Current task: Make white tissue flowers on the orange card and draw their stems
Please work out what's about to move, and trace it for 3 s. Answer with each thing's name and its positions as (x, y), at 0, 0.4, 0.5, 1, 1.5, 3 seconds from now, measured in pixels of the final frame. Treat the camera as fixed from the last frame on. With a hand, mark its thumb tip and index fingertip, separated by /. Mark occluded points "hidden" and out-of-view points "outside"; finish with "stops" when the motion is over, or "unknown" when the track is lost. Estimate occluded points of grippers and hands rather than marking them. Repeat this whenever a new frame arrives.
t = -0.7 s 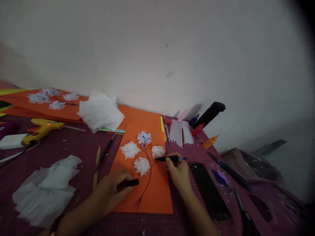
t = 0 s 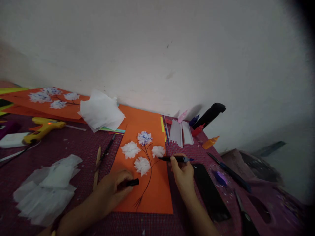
black marker pen: (175, 159) (170, 158) (169, 157) (169, 160) (169, 163) (167, 162)
left hand: (129, 187)/(133, 187) (130, 187)/(133, 186) (129, 187)/(133, 186) (130, 191)/(136, 192) (130, 190)/(133, 190) (130, 190)/(131, 188)
right hand: (172, 157)/(171, 158) (167, 157)/(167, 158) (167, 157)/(166, 157) (166, 158)/(167, 162) (167, 158)/(169, 164) (165, 164)/(165, 162)

